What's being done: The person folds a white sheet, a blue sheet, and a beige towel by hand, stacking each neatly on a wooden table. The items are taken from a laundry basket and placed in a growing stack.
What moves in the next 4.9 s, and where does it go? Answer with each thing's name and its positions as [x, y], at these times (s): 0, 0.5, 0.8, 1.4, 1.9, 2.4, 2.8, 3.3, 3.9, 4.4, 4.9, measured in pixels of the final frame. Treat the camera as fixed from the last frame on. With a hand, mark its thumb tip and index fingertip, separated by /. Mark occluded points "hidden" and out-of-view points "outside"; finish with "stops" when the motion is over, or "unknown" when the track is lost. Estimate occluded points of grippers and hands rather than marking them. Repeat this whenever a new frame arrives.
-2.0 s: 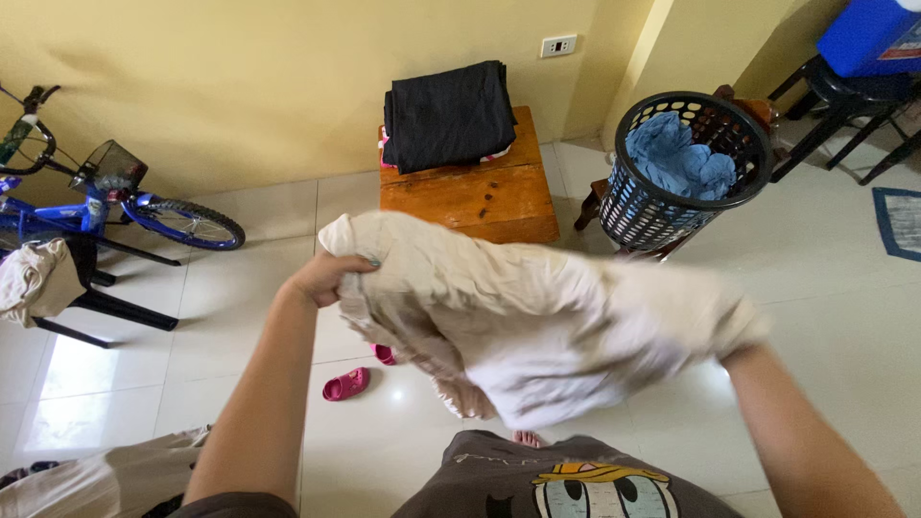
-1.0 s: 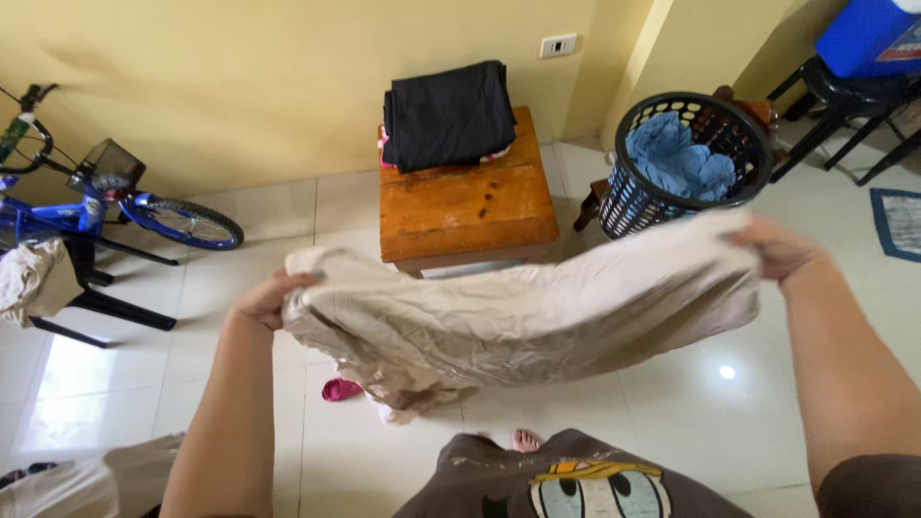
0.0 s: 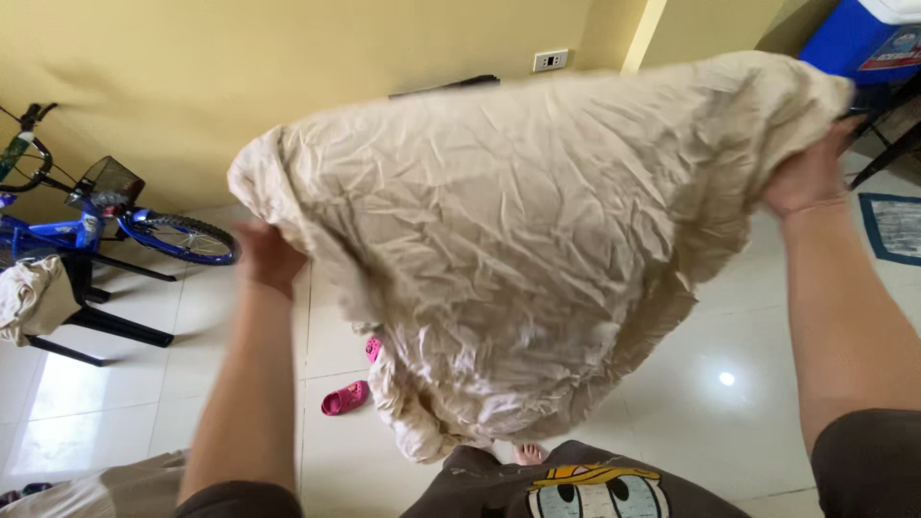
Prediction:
white sheet: [525, 237] [514, 329] [503, 240] [511, 312] [505, 323] [510, 331] [490, 345] [509, 350] [489, 320] [509, 308] [479, 316]
left hand: [298, 242]/[316, 214] [341, 283]/[350, 280] [271, 172]/[303, 171] [340, 277]/[331, 260] [303, 265]/[312, 250] [354, 307]/[350, 274] [338, 335]/[350, 307] [289, 349]/[300, 342] [487, 276]/[475, 250] [486, 310]/[493, 275] [376, 271]/[381, 249]
right hand: [791, 147]/[749, 133] [682, 231]/[670, 231] [751, 96]/[725, 95] [685, 225]/[692, 220] [701, 203]/[684, 194] [683, 251]/[674, 229] [683, 291]/[667, 276] [739, 256]/[721, 253] [543, 255]/[533, 250] [548, 309]/[525, 266] [585, 228]/[589, 222]

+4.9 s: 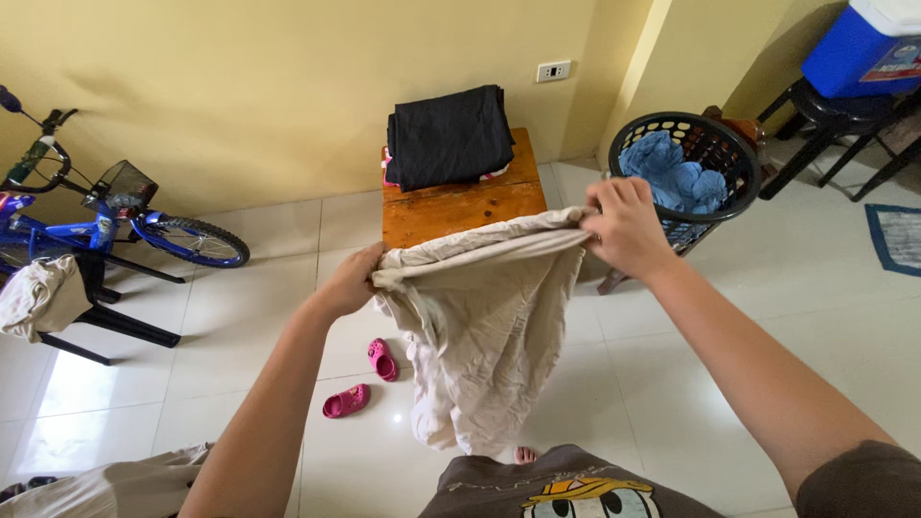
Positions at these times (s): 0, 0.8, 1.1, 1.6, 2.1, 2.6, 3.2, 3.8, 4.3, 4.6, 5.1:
white sheet: [482, 324] [494, 323] [481, 250] [507, 41] [490, 148] [492, 222] [494, 212] [494, 237] [491, 199] [492, 165] [481, 224]
left hand: [383, 278]/[387, 257] [397, 271]/[413, 259] [392, 157]/[395, 140] outside [389, 152]/[395, 126] [425, 232]/[432, 224] [460, 206]/[437, 180] [472, 243]/[454, 243] [461, 207]/[457, 198] [452, 210]/[442, 190] [452, 238]/[444, 225]
right hand: [587, 238]/[591, 232] [593, 270]/[586, 255] [591, 155]/[584, 131] outside [608, 128]/[594, 108] [571, 213]/[561, 209] [531, 181]/[548, 160] [529, 248]/[538, 257] [534, 189]/[525, 195] [524, 192]/[525, 188] [519, 237]/[522, 235]

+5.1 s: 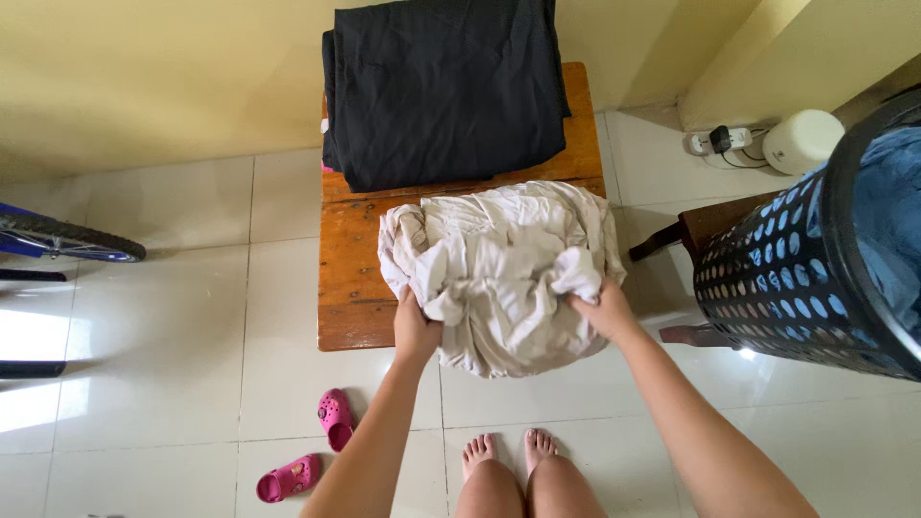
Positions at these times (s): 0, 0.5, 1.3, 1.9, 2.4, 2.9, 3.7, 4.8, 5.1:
white sheet: [501, 273] [497, 254] [502, 264] [508, 233] outside outside [429, 49] [435, 68] [436, 79]
left hand: [445, 312]/[429, 284] [429, 223]/[415, 235] [464, 262]/[439, 223] [421, 209]/[434, 221] outside outside [404, 68]/[368, 24] [412, 86]/[388, 54] [372, 86]/[318, 76]
right hand: [571, 297]/[574, 287] [536, 219]/[555, 187] [557, 262]/[589, 232] [586, 223]/[578, 223] outside outside [506, 50]/[544, 16] [462, 105]/[475, 69] [508, 69]/[559, 59]

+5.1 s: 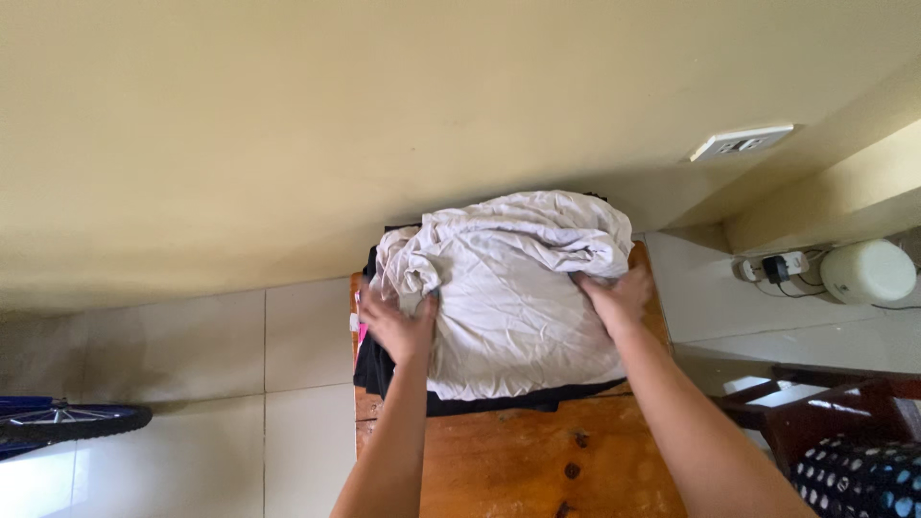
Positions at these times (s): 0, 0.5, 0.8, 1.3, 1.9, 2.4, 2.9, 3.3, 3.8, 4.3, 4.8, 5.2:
white sheet: [504, 295] [518, 323] [516, 334] [554, 328] stops
blue sheet: outside outside outside outside outside outside outside [888, 491] outside outside outside outside
left hand: [431, 302]/[370, 288] [430, 338]/[388, 336] [431, 343]/[386, 336] [409, 283]/[384, 260] unknown
right hand: [581, 277]/[635, 265] [586, 321]/[613, 306] [586, 330]/[631, 312] [701, 256]/[698, 242] unknown

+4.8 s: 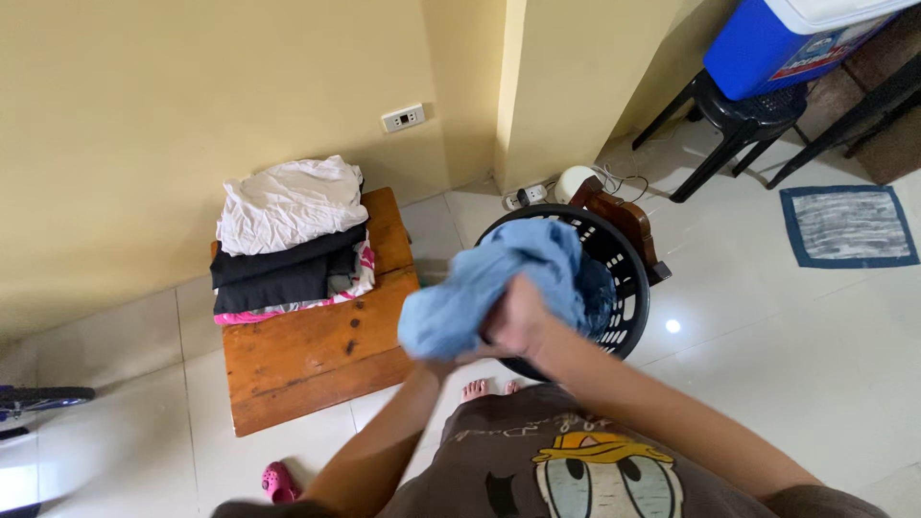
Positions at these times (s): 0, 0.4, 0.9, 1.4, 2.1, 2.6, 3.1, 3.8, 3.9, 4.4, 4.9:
blue sheet: [497, 285] [462, 296] [368, 334] outside [327, 517] outside outside outside outside outside outside
left hand: [479, 316]/[475, 294] [420, 287]/[448, 279] [147, 424]/[196, 350] outside outside outside outside outside outside outside outside
right hand: [495, 265]/[468, 266] [522, 333]/[528, 283] [467, 276]/[439, 270] [332, 500]/[327, 460] [561, 413]/[550, 404] [561, 459]/[554, 436] [669, 500]/[584, 423] [555, 467]/[543, 445] [585, 488]/[566, 445] outside [627, 419]/[619, 410]

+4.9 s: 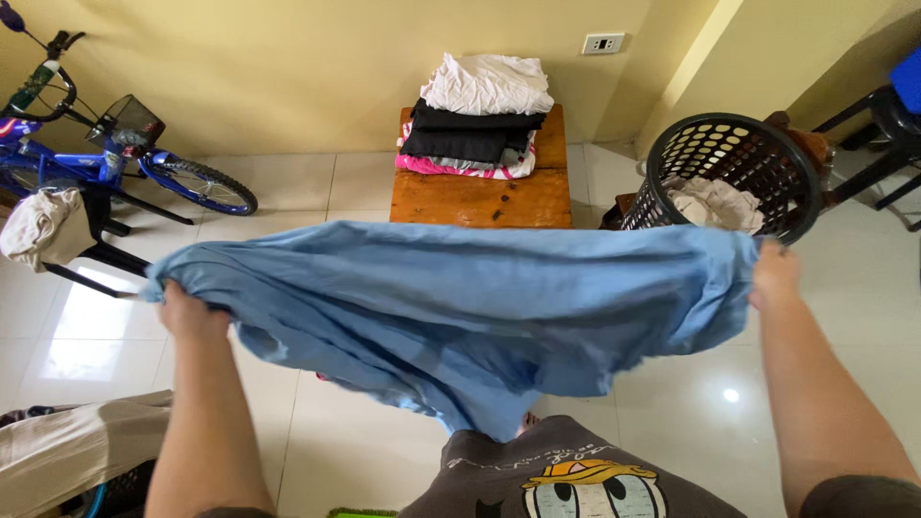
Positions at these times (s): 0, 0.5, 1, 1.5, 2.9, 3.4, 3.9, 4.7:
blue sheet: [468, 309] [461, 333] [516, 282] [466, 283] [525, 357] [498, 350] [516, 343] [508, 290]
left hand: [175, 277]/[192, 264] [266, 259]/[284, 256] [343, 312]/[356, 297] [177, 235]/[195, 222] [301, 330]/[305, 327] [250, 270]/[238, 267] [429, 282]/[420, 267] [235, 235]/[249, 235]
right hand: [750, 236]/[741, 239] [663, 231]/[648, 225] [689, 249]/[660, 240] [804, 162]/[778, 156] [801, 272]/[803, 270] [811, 318]/[815, 305] [659, 272]/[655, 276] [791, 212]/[800, 199]

